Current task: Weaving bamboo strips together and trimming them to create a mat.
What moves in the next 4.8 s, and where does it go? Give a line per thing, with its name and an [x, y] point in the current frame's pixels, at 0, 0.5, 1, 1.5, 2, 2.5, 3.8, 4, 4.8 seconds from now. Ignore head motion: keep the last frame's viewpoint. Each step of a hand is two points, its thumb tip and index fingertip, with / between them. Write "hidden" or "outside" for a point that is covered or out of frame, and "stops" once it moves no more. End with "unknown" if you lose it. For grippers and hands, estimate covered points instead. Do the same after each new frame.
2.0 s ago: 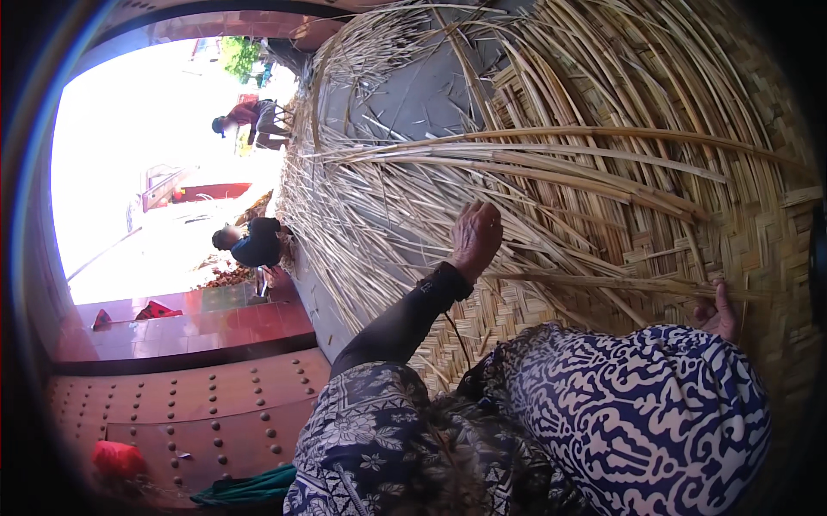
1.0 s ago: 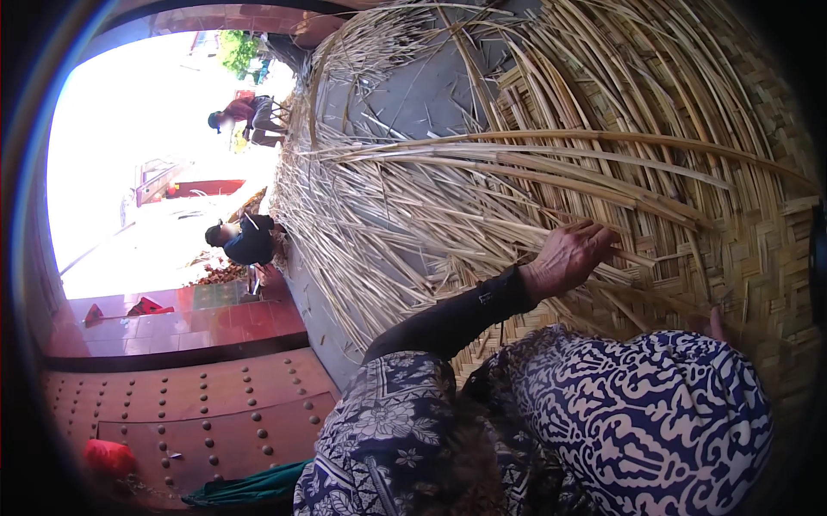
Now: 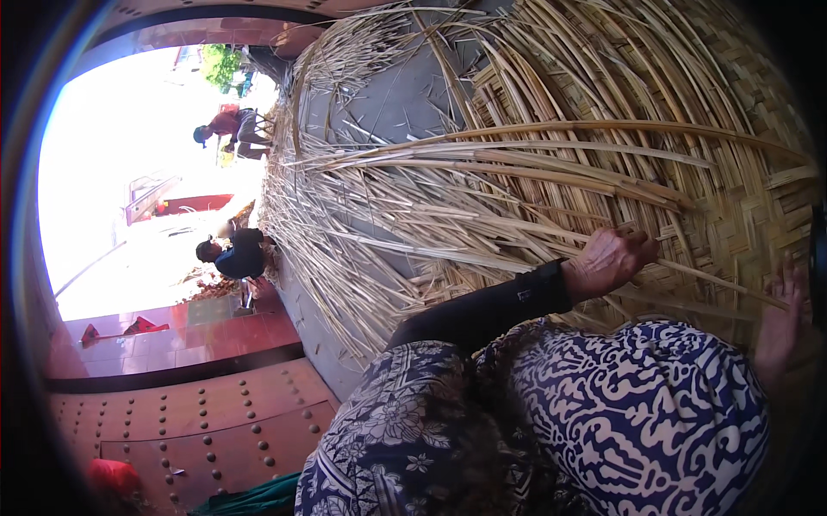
narrow pale bamboo strip: [665, 263] [721, 266] [777, 296] hidden hidden [777, 234] hidden hidden hidden
left hand: [639, 261]/[650, 242] [647, 246]/[650, 242] [689, 282]/[693, 277] unknown
right hand: [795, 285]/[793, 266] [767, 274]/[762, 268] unknown

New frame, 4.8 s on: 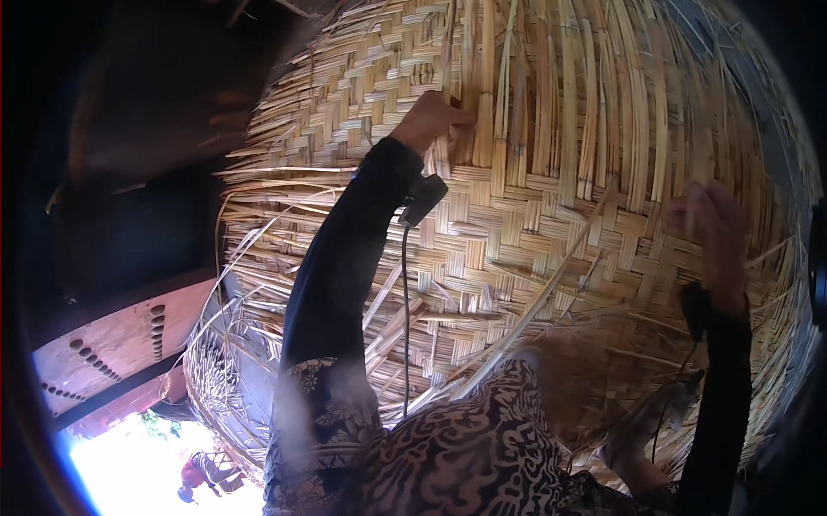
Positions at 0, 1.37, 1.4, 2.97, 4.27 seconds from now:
narrow pale bamboo strip: hidden [514, 100] [510, 100] [462, 151] [523, 174]
left hand: [474, 118]/[466, 120] [383, 59]/[394, 46] [373, 69]/[372, 60] [425, 138]/[422, 132] [491, 193]/[495, 170]
right hand: [691, 191]/[684, 195] [549, 117]/[543, 121] [549, 116]/[545, 120] [582, 149]/[588, 152] [560, 238]/[557, 219]

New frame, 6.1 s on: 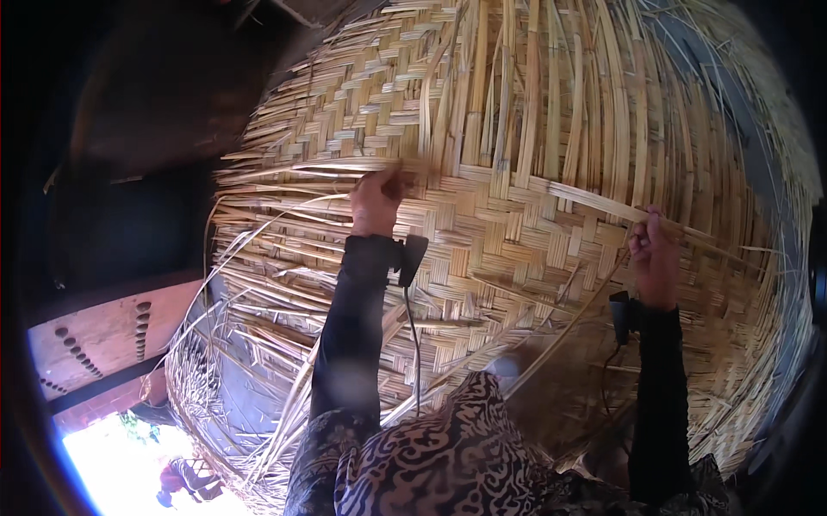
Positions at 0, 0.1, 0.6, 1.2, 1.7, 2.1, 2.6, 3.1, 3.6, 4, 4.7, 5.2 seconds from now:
narrow pale bamboo strip: [517, 179] [512, 181] [483, 171] [566, 153] [722, 340] [472, 304] [459, 319] stops
left hand: [385, 166]/[391, 165] [393, 163]/[396, 163] [389, 146]/[387, 146] [576, 203]/[585, 219] [750, 283]/[740, 294] [437, 293]/[446, 292] [432, 149]/[427, 138] [426, 165]/[427, 151] [417, 189]/[419, 174] [412, 193]/[415, 180] [422, 150]/[413, 130] [407, 145]/[405, 125]
right hand: [663, 216]/[650, 206] [621, 229]/[613, 228] [562, 193]/[570, 194] [719, 289]/[718, 303] [715, 403]/[718, 403] [677, 335]/[673, 313] [484, 116]/[469, 138] [427, 108]/[416, 107] [394, 185]/[395, 175] [397, 178]/[399, 171] [493, 175]/[490, 178] [517, 334]/[535, 316]

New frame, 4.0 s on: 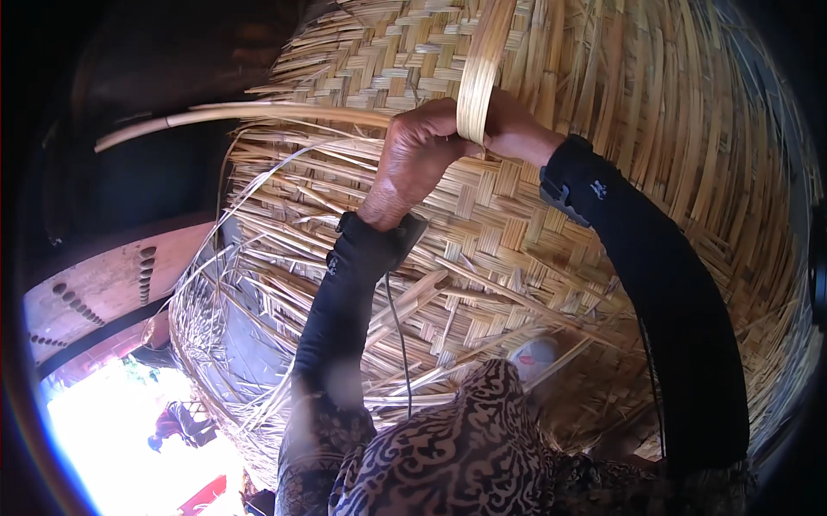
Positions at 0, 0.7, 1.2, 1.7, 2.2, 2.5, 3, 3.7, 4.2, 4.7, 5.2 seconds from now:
narrow pale bamboo strip: [510, 294] [510, 294] [510, 294] [526, 282] [468, 262] [389, 301] [366, 275] [366, 275] [366, 275] [366, 275] hidden
wide flat bamboo strip: hidden hidden hidden hidden hidden hidden [346, 398] [361, 406] [410, 363] [466, 325] [583, 230]
left hand: [479, 150]/[486, 137] [486, 103]/[474, 80] [476, 94]/[475, 72] [564, 305]/[569, 296] [420, 252]/[432, 248] [379, 284]/[390, 281] [335, 333]/[329, 321] [527, 354]/[508, 304] [454, 359]/[450, 351] [444, 352]/[442, 341] [451, 327]/[443, 307]
right hand: [456, 129]/[457, 122] [565, 147]/[558, 149] [558, 323]/[579, 306] [604, 335]/[608, 317] [679, 329]/[671, 291] [727, 313]/[718, 302] [718, 293]/[706, 293] [668, 258]/[663, 240] [669, 202]/[660, 186] [690, 201]/[682, 176] [695, 166]/[694, 139]

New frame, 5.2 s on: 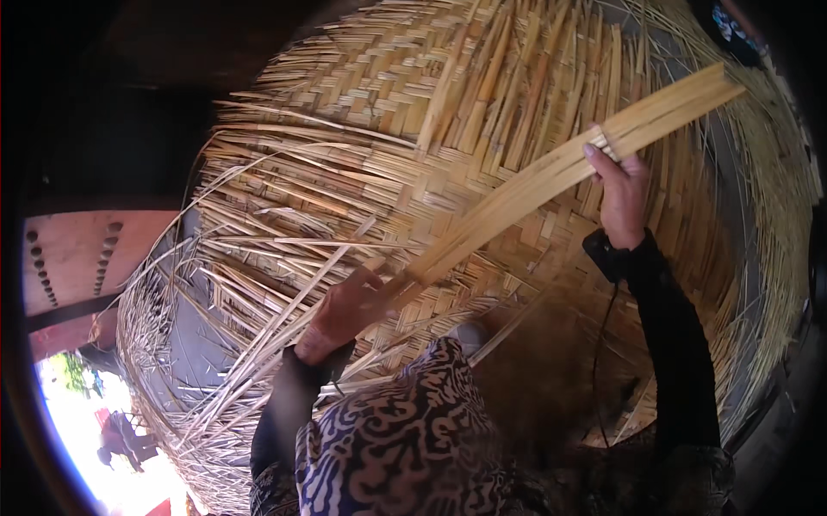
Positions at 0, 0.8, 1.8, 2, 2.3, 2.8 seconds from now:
wide flat bamboo strip: [498, 210] [581, 162] [628, 166] [615, 184] [628, 191] [634, 233]
knife with gray wrapped handle: hidden [604, 406] [681, 391] [724, 341] [653, 259] [797, 180]
left hand: [385, 305]/[378, 288] [418, 269]/[419, 263] [501, 261]/[503, 261] [522, 257]/[524, 259] [528, 270]/[534, 271] [481, 311]/[483, 317]
right hand: [591, 147]/[592, 130] [651, 397]/[643, 396] [687, 383]/[673, 372] [710, 364]/[722, 312] [680, 271]/[680, 257] [800, 193]/[801, 195]

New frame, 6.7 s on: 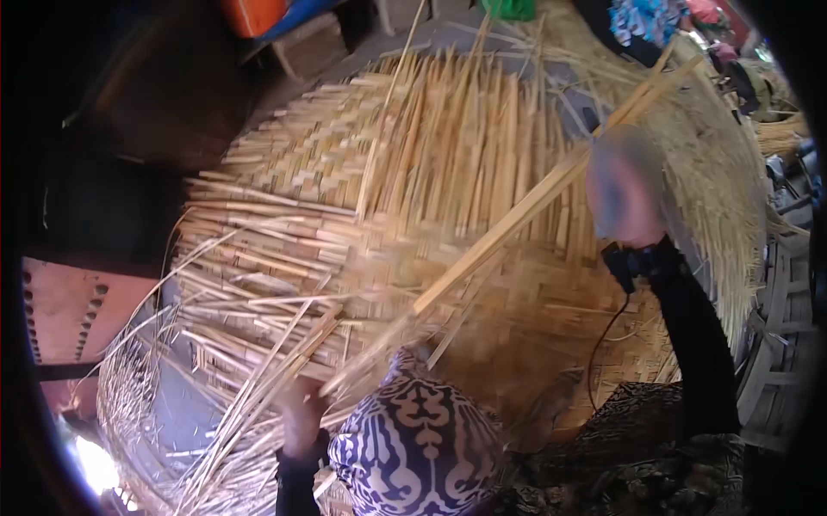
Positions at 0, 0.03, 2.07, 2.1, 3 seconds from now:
wide flat bamboo strip: [472, 258] [472, 256] [389, 343] [391, 341] [454, 261]
knife with gray wrapped handle: [602, 174] [606, 177] [491, 286] [487, 286] [611, 253]
left hand: [331, 400]/[322, 391] [330, 404]/[321, 393] [375, 357]/[378, 357] [377, 355]/[381, 354] [273, 433]/[277, 434]
right hand: [606, 163]/[594, 154] [612, 162]/[600, 153] [498, 304]/[479, 283] [491, 307]/[470, 287] [633, 237]/[617, 197]

